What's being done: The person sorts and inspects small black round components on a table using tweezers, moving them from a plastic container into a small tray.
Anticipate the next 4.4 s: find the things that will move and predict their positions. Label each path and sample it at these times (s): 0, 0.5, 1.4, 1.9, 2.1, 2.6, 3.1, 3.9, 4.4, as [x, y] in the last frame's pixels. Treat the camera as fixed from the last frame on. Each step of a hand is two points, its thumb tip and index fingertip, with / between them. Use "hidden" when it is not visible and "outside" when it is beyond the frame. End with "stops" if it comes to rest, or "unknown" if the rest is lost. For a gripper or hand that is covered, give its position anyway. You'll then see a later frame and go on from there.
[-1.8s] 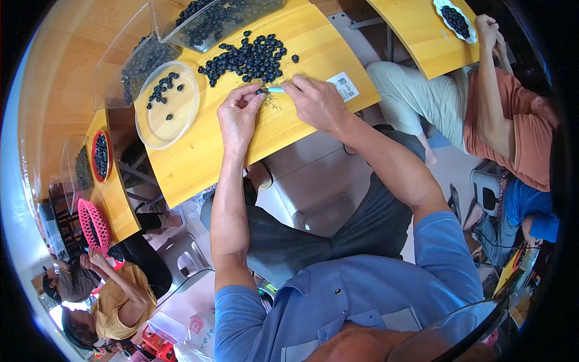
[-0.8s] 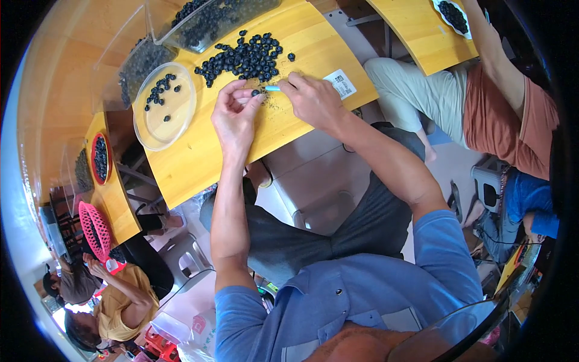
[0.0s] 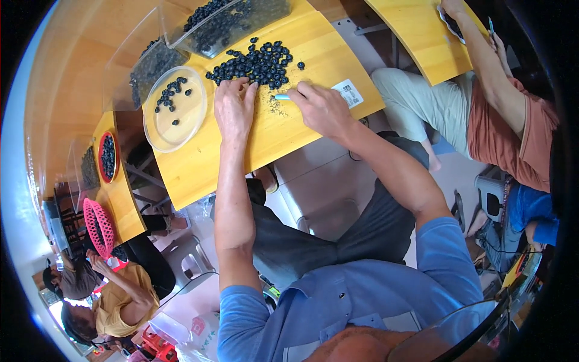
small black round component: [251, 82] [258, 90] [270, 96] [201, 98] hidden hidden hidden hidden hidden
small black round component: hidden hidden hidden hidden hidden [271, 84] [259, 90] [269, 98] [270, 100]
left hand: [253, 85]/[246, 82] [260, 92]/[255, 86] [273, 101]/[263, 87] [202, 103]/[197, 98] [172, 104]/[164, 97] [272, 89]/[268, 82] [262, 92]/[260, 85] [272, 102]/[263, 88] [271, 104]/[257, 87]

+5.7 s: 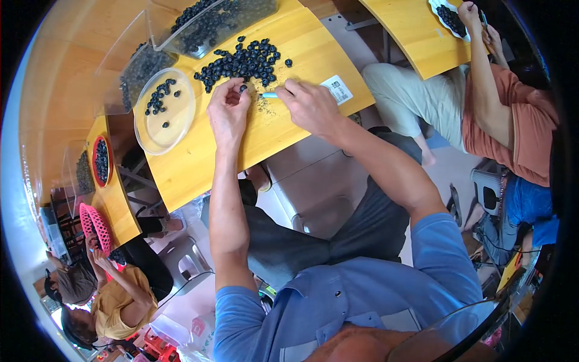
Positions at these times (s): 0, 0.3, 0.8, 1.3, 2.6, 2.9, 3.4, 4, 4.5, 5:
small black round component: [243, 88] [245, 99] [254, 98] [257, 99] [244, 99] [247, 97] [257, 98] [231, 99] hidden hidden
left hand: [245, 90]/[241, 85] [246, 103]/[241, 97] [257, 100]/[248, 90] [258, 102]/[248, 91] [245, 102]/[240, 92] [250, 102]/[245, 93] [259, 101]/[245, 86] [235, 103]/[224, 93] [183, 103]/[175, 94] [250, 81]/[238, 73]

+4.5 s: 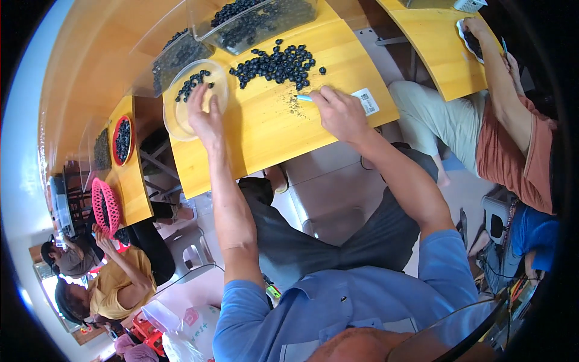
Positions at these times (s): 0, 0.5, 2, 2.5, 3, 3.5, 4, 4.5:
light blue craft knife: [304, 98] [304, 99] [303, 101] [302, 97] [305, 98] [327, 88] [321, 83] [301, 98]
small black round component: hidden hidden [291, 100] [278, 102] [195, 99] hidden hidden hidden
small black round component: hidden hidden hidden hidden hidden hidden [297, 81] [285, 93]
left hand: [218, 95]/[211, 85] [285, 83]/[274, 74] [293, 105]/[284, 91] [280, 106]/[269, 94] [198, 99]/[191, 94] [298, 90]/[293, 82] [294, 86]/[296, 77] [289, 97]/[284, 88]
right hand: [324, 103]/[315, 96] [323, 104]/[315, 96] [320, 106]/[312, 96] [320, 104]/[312, 96] [321, 105]/[314, 97] [342, 95]/[338, 91] [335, 89]/[329, 84] [317, 100]/[310, 93]

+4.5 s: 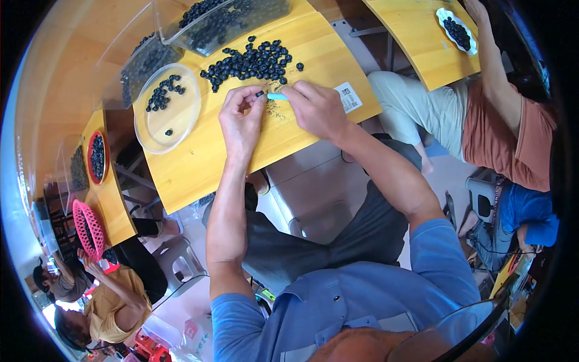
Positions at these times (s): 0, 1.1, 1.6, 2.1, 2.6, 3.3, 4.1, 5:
light blue craft knife: [277, 97] [278, 92] [273, 102] [272, 101] [283, 90] [310, 57] [301, 62] [301, 65]
left hand: [264, 97]/[259, 88] [257, 105]/[242, 90] [263, 105]/[251, 90] [262, 105]/[248, 90] [182, 107]/[170, 98] [274, 84]/[275, 71] [259, 95]/[272, 80] [274, 100]/[275, 90]
right hand: [294, 98]/[287, 91] [294, 99]/[289, 91] [291, 107]/[283, 94] [288, 105]/[282, 94] [299, 95]/[291, 86] [317, 65]/[313, 56] [308, 70]/[306, 61] [307, 72]/[303, 64]

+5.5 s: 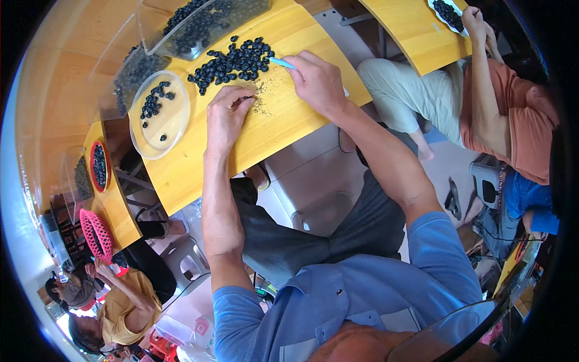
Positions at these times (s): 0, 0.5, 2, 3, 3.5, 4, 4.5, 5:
light blue craft knife: [281, 62] [268, 82] [260, 83] [260, 92] [259, 93] [261, 88] [259, 95] [263, 91]
small black round component: [251, 97] [237, 90] [252, 90] [250, 93] [248, 94] [242, 98] stops
left hand: [252, 100]/[251, 91] [239, 95]/[235, 84] [253, 94]/[248, 87] [253, 97]/[247, 92] [252, 98]/[246, 93] [244, 102]/[239, 96] [249, 101]/[242, 96] [241, 101]/[233, 96]
right hand: [288, 68]/[285, 62] [274, 86]/[268, 79] [262, 93]/[251, 87] [277, 93]/[268, 87] [276, 97]/[267, 87] [279, 92]/[271, 86] [276, 97]/[264, 89] [281, 94]/[269, 85]

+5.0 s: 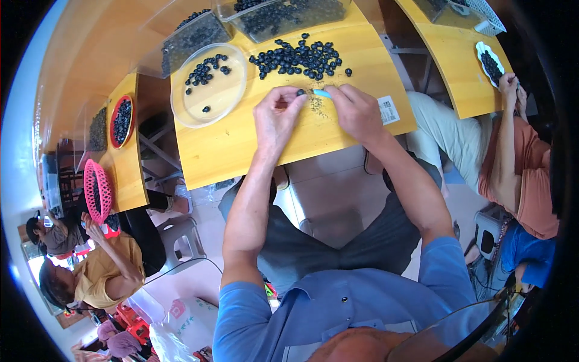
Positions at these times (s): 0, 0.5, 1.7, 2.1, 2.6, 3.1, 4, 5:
small black round component: hidden hidden [288, 87] [303, 92] [305, 93] [290, 91] hidden hidden
small black round component: hidden hidden hidden hidden hidden hidden [283, 78] [305, 90]
left hand: [298, 96]/[291, 90] [242, 83]/[240, 69] [289, 90]/[284, 85] [305, 95]/[299, 82] [307, 98]/[299, 82] [286, 95]/[283, 85] [286, 81]/[283, 74] [308, 95]/[300, 81]

